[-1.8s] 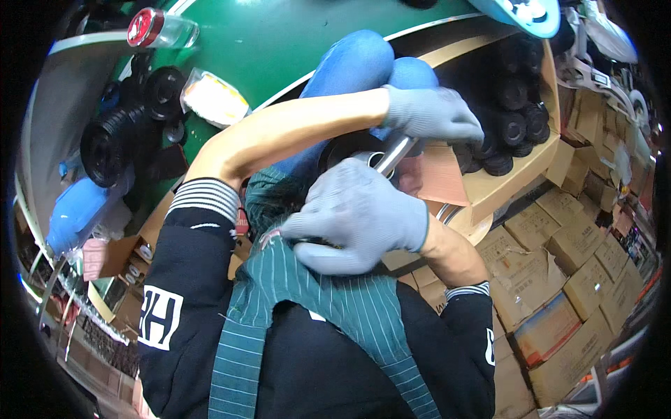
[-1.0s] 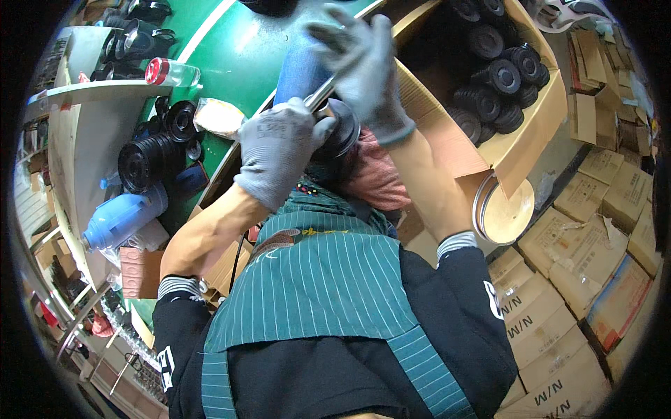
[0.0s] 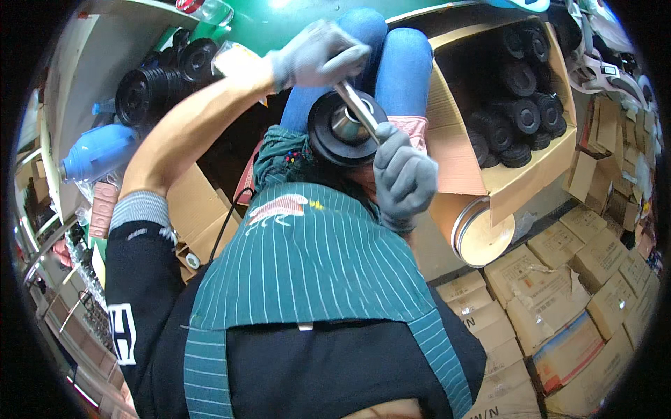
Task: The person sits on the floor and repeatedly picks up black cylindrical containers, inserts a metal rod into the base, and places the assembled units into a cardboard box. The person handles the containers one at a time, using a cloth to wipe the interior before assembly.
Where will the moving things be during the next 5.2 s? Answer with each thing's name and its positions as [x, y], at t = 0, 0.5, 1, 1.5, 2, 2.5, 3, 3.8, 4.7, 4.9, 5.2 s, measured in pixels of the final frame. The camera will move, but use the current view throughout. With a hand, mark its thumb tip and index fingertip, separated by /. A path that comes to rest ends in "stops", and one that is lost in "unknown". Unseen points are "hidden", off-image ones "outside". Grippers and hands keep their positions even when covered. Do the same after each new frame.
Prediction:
metal T-handle wrench: [356, 110] [373, 105] [395, 110] [374, 107] [377, 80] [357, 92] [360, 94] [360, 113] [357, 85] [372, 106] [370, 105]
black round base cap: [346, 128] [353, 119] [363, 111] [368, 114] [373, 117] [353, 116] [344, 117] [354, 112] [362, 120] [366, 133] [362, 130]
left hand: [367, 52]/[346, 69] [418, 58]/[399, 74] [462, 93]/[450, 93] [378, 110]/[349, 87] [368, 111]/[334, 97] [352, 66]/[328, 79] [404, 50]/[392, 78] [342, 46]/[354, 37] [364, 117]/[331, 106] [363, 123]/[341, 113] [363, 117]/[342, 109]
right hand: [390, 153]/[387, 165] [368, 211]/[388, 196] [327, 206]/[329, 177] [439, 22]/[372, 3] [441, 54]/[412, 35] [400, 75]/[411, 96] [343, 185]/[369, 180] [446, 33]/[383, 3] [409, 36]/[404, 53] [391, 67]/[397, 80] [440, 74]/[436, 100]

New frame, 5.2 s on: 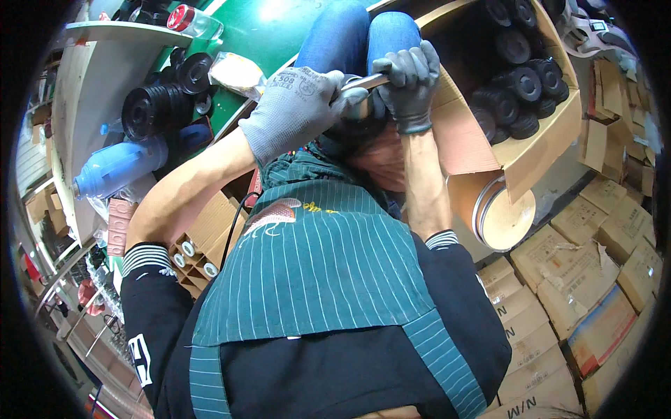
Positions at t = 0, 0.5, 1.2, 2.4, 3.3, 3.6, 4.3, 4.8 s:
metal T-handle wrench: [359, 86] [346, 78] [359, 81] [362, 70] [294, 23] stops
black thermos jug: [351, 131] [351, 131] [351, 131] [351, 131] [351, 131] [351, 131] [331, 153] [331, 131]
black round base cap: [354, 110] [350, 108] [352, 104] [345, 100] [350, 104] [350, 104] [329, 134] [330, 110]
left hand: [352, 96]/[331, 94] [349, 96]/[324, 96] [346, 76]/[338, 83] [387, 30]/[373, 47] [289, 36]/[276, 45] [292, 43]/[286, 24] [306, 127]/[312, 95] [294, 86]/[311, 73]
right hand: [422, 45]/[424, 72] [346, 44]/[366, 60] [421, 38]/[422, 72] [397, 99]/[370, 115] [415, 101]/[404, 82] [404, 100]/[399, 84] [362, 143]/[368, 111] [382, 101]/[371, 85]

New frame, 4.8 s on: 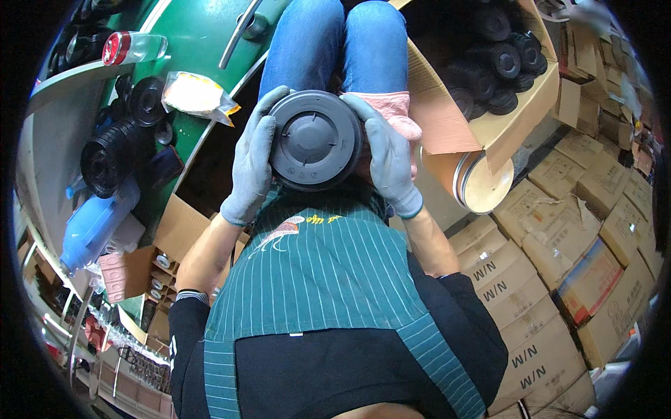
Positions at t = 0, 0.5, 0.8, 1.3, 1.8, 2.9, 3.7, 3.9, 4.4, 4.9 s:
black thermos jug: [315, 152] [318, 153] [334, 80] [247, 36] hidden hidden hidden hidden hidden hidden
black round base cap: [313, 138] [319, 137] [396, 40] hidden hidden hidden hidden hidden hidden hidden
left hand: [267, 116]/[282, 90] [277, 118]/[291, 98] [255, 123]/[244, 87] [230, 91]/[164, 69] unknown
right hand: [370, 120]/[354, 97] [326, 190]/[328, 107] [377, 104]/[397, 35] [329, 5]/[281, 15] [319, 2]/[250, 25] outside [288, 114]/[288, 69] [275, 114]/[251, 82] outside [279, 63]/outside

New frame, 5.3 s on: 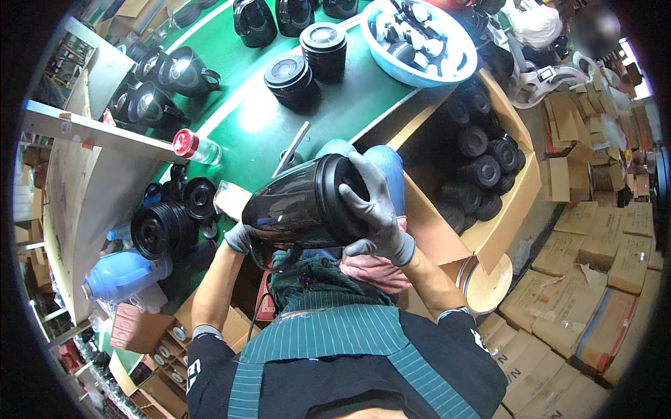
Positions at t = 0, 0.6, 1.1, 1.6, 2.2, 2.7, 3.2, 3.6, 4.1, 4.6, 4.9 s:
metal T-handle wrench: [290, 153] [290, 153] [290, 153] [290, 153] [290, 153] [347, 198] [360, 196] [359, 224] [352, 224] [382, 221] [351, 237]
black thermos jug: [299, 204] [310, 210] [314, 219] [318, 217] [349, 245] [345, 259] stops
black round base cap: [344, 199] [374, 206] [379, 210] [385, 212] [357, 221] [354, 224] [354, 224] [354, 238] [349, 247] [355, 227] [352, 239]
left hand: [264, 207]/[276, 199] [236, 196]/[265, 185] [270, 214]/[271, 191] [243, 200]/[274, 185] [294, 206]/[288, 183] [321, 206]/[332, 188] [395, 265]/[388, 206] [332, 200]/[346, 188] [369, 160]/[378, 195] [426, 176]/[431, 184] [336, 177]/[325, 170]
right hand: [338, 256]/[334, 187] [372, 232]/[371, 162] [377, 225]/[377, 169] [396, 214]/[378, 165] [364, 244]/[358, 193] [426, 185]/[395, 159] [363, 145]/[335, 154] [413, 188]/[388, 196] [369, 298]/[376, 293] [319, 264]/[307, 255] [401, 148]/[348, 141]

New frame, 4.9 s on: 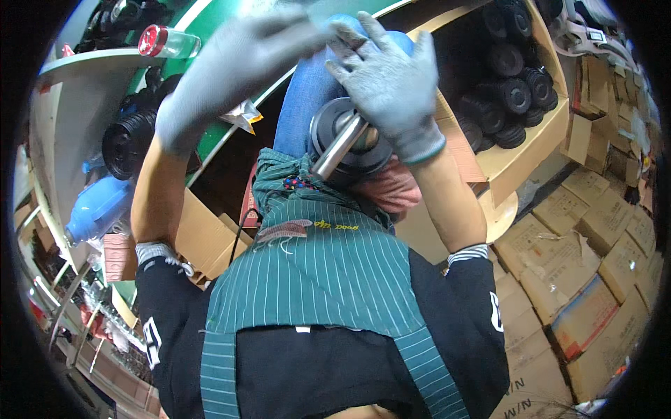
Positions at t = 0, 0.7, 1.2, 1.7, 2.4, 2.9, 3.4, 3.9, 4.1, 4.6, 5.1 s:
metal T-handle wrench: [351, 134] [358, 104] [369, 125] [352, 125] [349, 112] [357, 113] [356, 128] [298, 10] [272, 10] [282, 23] [282, 23]
black thermos jug: [344, 162] [344, 162] [344, 162] [344, 162] [344, 162] [344, 162] [344, 162] [344, 162] [346, 154] [339, 188] [296, 60]
black round base cap: [351, 137] [351, 137] [359, 139] [345, 142] [344, 143] [343, 139] [337, 141] [358, 132] [356, 130] [339, 192] [373, 20]
left hand: [334, 50]/[320, 44] [361, 138]/[315, 131] [366, 126]/[333, 124] [350, 80]/[341, 89] [359, 74]/[345, 81] [382, 75]/[367, 77] [410, 87]/[401, 90] [274, 20]/[273, 8] [268, 25]/[263, 32] [268, 53]/[257, 28] [258, 110]/[226, 94]
right hand: [430, 32]/[358, 15] [388, 53]/[372, 51] [430, 84]/[429, 120] [411, 162]/[410, 180] [383, 186]/[408, 178] [372, 209]/[388, 198] [316, 230]/[327, 218] [435, 160]/[468, 111] [355, 182]/[399, 113] [350, 227]/[349, 192] [390, 54]/[353, 42]

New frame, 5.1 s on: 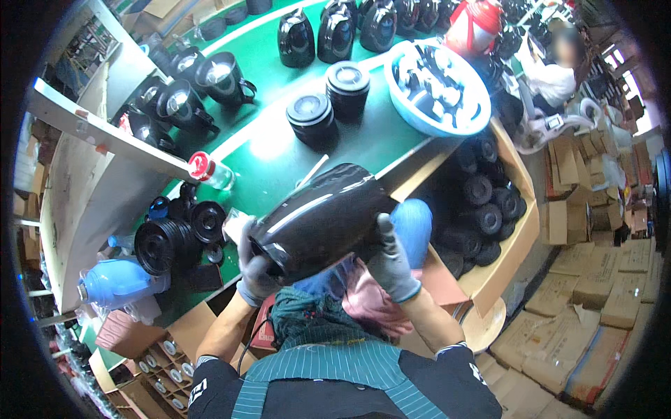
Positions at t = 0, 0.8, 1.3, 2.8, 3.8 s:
black thermos jug: [318, 222] [294, 55] stops
black thermos jug: [222, 79] [222, 79] [224, 82] [261, 225] [305, 241]
black round base cap: [308, 109] [308, 109] [308, 109] [309, 106] [368, 239]
left hand: [289, 258]/[267, 243] [293, 58]/[280, 35] [227, 99]/[224, 86] [277, 264]/[279, 240] [257, 233]/[272, 223]
right hand: [386, 221]/[359, 210] [358, 204]/[318, 205] [339, 202]/[312, 195] [299, 127]/[312, 103] [367, 283]/[381, 221]

